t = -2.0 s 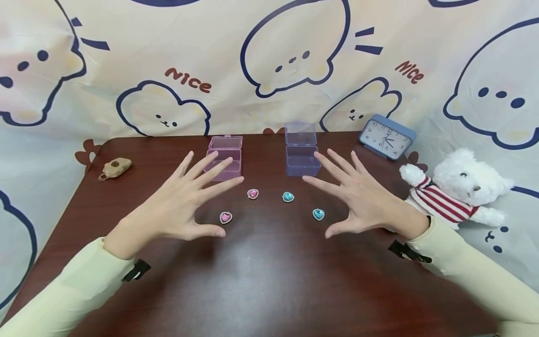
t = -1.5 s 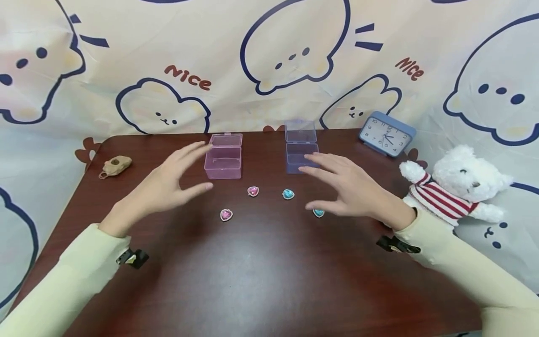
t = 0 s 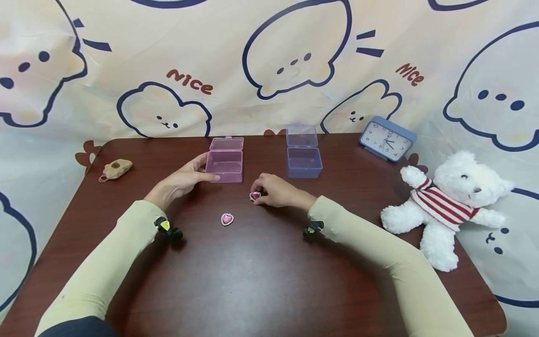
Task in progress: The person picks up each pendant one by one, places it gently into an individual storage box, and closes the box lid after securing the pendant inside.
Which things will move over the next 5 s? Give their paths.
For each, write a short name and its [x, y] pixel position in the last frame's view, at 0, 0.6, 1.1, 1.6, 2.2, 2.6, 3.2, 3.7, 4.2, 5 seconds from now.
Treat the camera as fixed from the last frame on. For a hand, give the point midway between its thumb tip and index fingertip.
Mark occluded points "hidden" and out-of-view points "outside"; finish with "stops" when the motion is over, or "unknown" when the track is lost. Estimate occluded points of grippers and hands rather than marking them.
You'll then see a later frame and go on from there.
pink heart pendant: [255, 196] [253, 196] [251, 189] [247, 182] [240, 170] [232, 160] [223, 158] [218, 162] [215, 166] [215, 172]
right hand: [248, 199] [245, 200] [244, 192] [240, 186] [232, 173] [224, 163] [214, 160] [210, 164] [206, 168] [205, 169]

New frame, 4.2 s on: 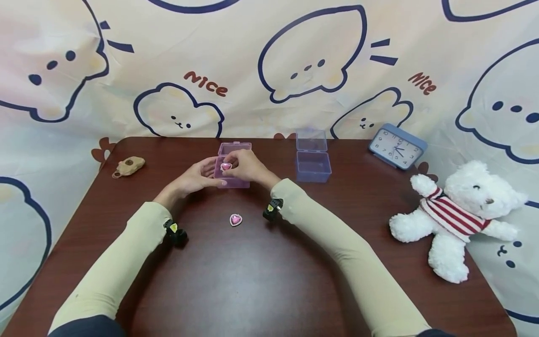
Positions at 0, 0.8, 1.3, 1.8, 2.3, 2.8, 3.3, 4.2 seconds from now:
pink heart pendant: [236, 220] [236, 220] [236, 220] [236, 220] [236, 220] [235, 219] [236, 217] [244, 186]
right hand: [218, 169] [216, 169] [219, 162] [228, 175] [233, 206] [227, 220] [229, 219] [237, 189]

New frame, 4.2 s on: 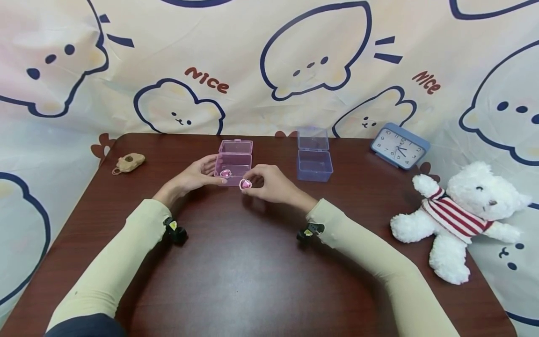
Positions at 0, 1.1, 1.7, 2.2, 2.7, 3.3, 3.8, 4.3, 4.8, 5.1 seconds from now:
pink heart pendant: [245, 184] [242, 164] [241, 166] stops
right hand: [238, 187] [234, 166] [233, 167] [233, 167] [242, 165] [281, 176] [297, 195] [298, 202] [291, 203] [293, 205]

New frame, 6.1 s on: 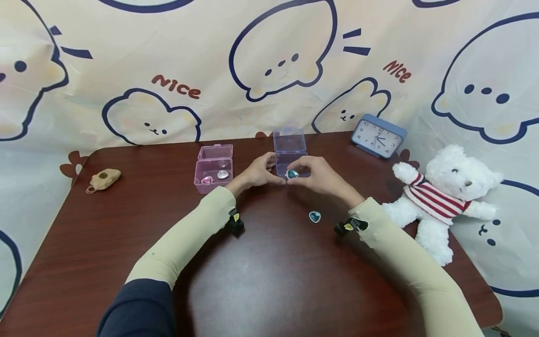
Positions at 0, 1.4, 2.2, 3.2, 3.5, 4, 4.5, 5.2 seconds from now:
blue heart pendant: [291, 174] [284, 162] [282, 172] stops
right hand: [283, 176] [276, 165] [276, 165] [302, 192] [307, 209] [306, 218] stops

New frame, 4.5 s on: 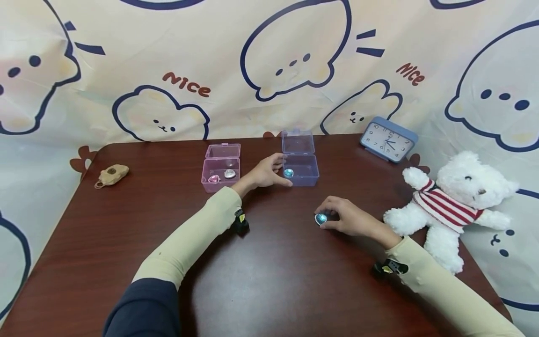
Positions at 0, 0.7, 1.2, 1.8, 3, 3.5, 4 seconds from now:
blue heart pendant: [321, 219] [320, 218] [318, 210] [313, 183] [308, 165] stops
right hand: [312, 220] [311, 220] [309, 211] [306, 185] [301, 166] stops

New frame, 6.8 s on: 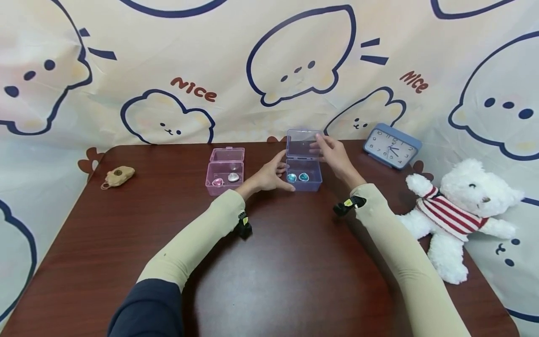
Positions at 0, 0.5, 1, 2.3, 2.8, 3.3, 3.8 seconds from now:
left hand: [286, 168] [286, 168] [287, 169] [290, 166] [289, 163] [251, 149] [205, 170]
right hand: [309, 136] [313, 136] [314, 145] [306, 170] [303, 171] [262, 154] [236, 153]

